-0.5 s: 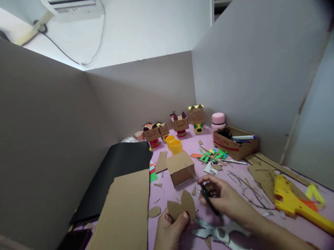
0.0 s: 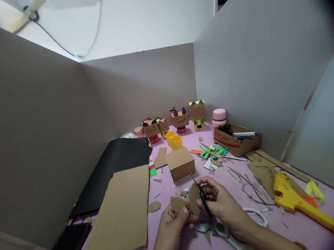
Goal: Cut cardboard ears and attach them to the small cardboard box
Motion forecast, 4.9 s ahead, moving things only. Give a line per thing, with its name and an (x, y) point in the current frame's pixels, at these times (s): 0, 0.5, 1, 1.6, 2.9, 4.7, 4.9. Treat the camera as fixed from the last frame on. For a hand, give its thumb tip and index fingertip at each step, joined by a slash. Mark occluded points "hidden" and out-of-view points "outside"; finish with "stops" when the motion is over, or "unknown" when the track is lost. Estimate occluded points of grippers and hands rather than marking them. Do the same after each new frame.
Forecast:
black-handled scissors: (201, 192) (202, 144) (192, 141) (191, 143) (218, 220) (194, 192) (196, 195)
leaf-shaped cardboard ear: (195, 199) (192, 152) (186, 152) (186, 154) (202, 192) stops
leaf-shaped cardboard ear: (179, 206) (166, 165) (171, 158) (170, 159) (175, 195) (190, 210) (190, 211)
left hand: (191, 206)/(190, 206) (174, 165)/(173, 164) (177, 158)/(176, 156) (177, 160)/(176, 156) (183, 191)/(179, 198) (190, 201)/(188, 204) (190, 201)/(188, 205)
right hand: (197, 206)/(196, 186) (193, 156)/(196, 145) (187, 155)/(188, 145) (189, 157)/(188, 146) (233, 246)/(216, 227) (213, 224)/(198, 209) (213, 225)/(201, 212)

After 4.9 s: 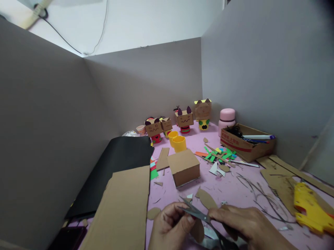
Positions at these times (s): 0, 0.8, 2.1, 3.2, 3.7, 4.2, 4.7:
black-handled scissors: (210, 222) (222, 201) (223, 177) (232, 197) stops
leaf-shaped cardboard ear: (207, 199) (207, 199) (207, 199) (208, 204) (204, 160) (191, 157) (193, 157)
leaf-shaped cardboard ear: (197, 228) (194, 225) (182, 200) (179, 207) (169, 179) (171, 165) (170, 164)
left hand: (196, 214)/(193, 219) (192, 210)/(189, 211) (177, 199)/(187, 197) (176, 211)/(183, 189) (169, 175)/(167, 158) (168, 164)/(175, 149) (167, 168)/(174, 149)
right hand: (222, 244)/(207, 226) (216, 211)/(210, 201) (225, 186)/(217, 177) (213, 201)/(211, 201) (205, 160)/(209, 161) (194, 157)/(195, 157) (194, 158)/(198, 158)

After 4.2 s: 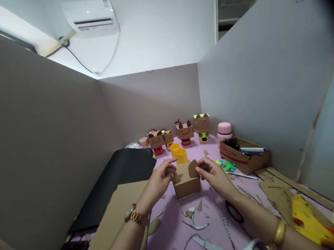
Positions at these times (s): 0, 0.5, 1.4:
leaf-shaped cardboard ear: (193, 169) (195, 169) (197, 175)
leaf-shaped cardboard ear: (174, 176) (173, 175) (179, 194)
left hand: (171, 176)/(178, 161) (171, 179)/(177, 161) (177, 187)/(181, 183)
right hand: (196, 168)/(197, 169) (196, 169)/(199, 169) (199, 174)/(201, 174)

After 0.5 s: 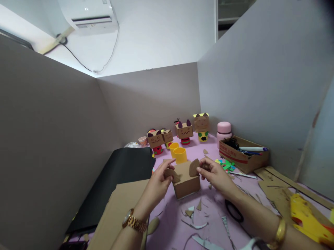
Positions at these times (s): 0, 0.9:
leaf-shaped cardboard ear: (173, 175) (178, 194)
left hand: (170, 178)/(176, 160) (177, 186)/(181, 183)

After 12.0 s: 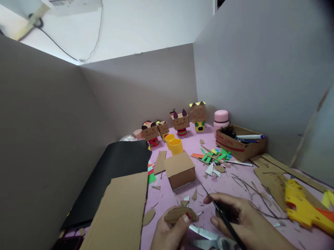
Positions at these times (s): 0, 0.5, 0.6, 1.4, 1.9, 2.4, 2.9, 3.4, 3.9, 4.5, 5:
black-handled scissors: (220, 212) (228, 187) (230, 190) (233, 202) stops
leaf-shaped cardboard ear: (182, 215) (182, 213) (182, 214) (203, 248) outside (208, 222) (207, 215) (207, 212) (198, 160) (189, 163) (190, 161)
leaf-shaped cardboard ear: (180, 215) (180, 214) (180, 215) (201, 248) outside (196, 233) (192, 219) (186, 214) (162, 169) (168, 167) (168, 167)
left hand: (192, 213)/(196, 222) (191, 211)/(193, 218) (191, 211)/(193, 217) (197, 218)/(199, 217) (194, 218)/(191, 205) (191, 213)/(196, 216) (201, 217)/(198, 226) (194, 213)/(194, 214) (167, 170)/(167, 166) (173, 169)/(173, 165) (173, 168)/(173, 163)
right hand: (209, 220)/(200, 206) (234, 189)/(232, 192) (233, 187)/(234, 193) outside outside (201, 245)/(203, 245) (204, 211)/(203, 230) (203, 211)/(204, 224) (195, 161)/(193, 163) (187, 164)/(186, 164) (189, 164)/(188, 165)

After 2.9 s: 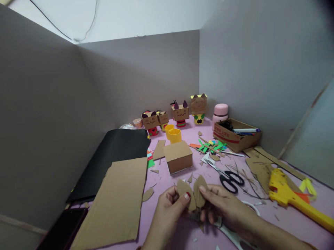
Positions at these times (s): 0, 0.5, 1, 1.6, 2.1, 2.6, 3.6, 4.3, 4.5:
leaf-shaped cardboard ear: (200, 192) (200, 190) (195, 147) (187, 149) (187, 148) stops
leaf-shaped cardboard ear: (186, 194) (181, 191) (161, 153) (166, 152) stops
left hand: (195, 192)/(192, 200) (188, 190)/(188, 191) (166, 154)/(166, 151) (171, 154)/(171, 151) (171, 153)/(171, 150) (170, 154)/(169, 147) stops
right hand: (197, 188)/(195, 204) (196, 188)/(196, 200) (192, 146)/(191, 149) (184, 150)/(184, 150) (187, 150)/(186, 151) (189, 153)/(182, 150) (186, 148)/(183, 145) stops

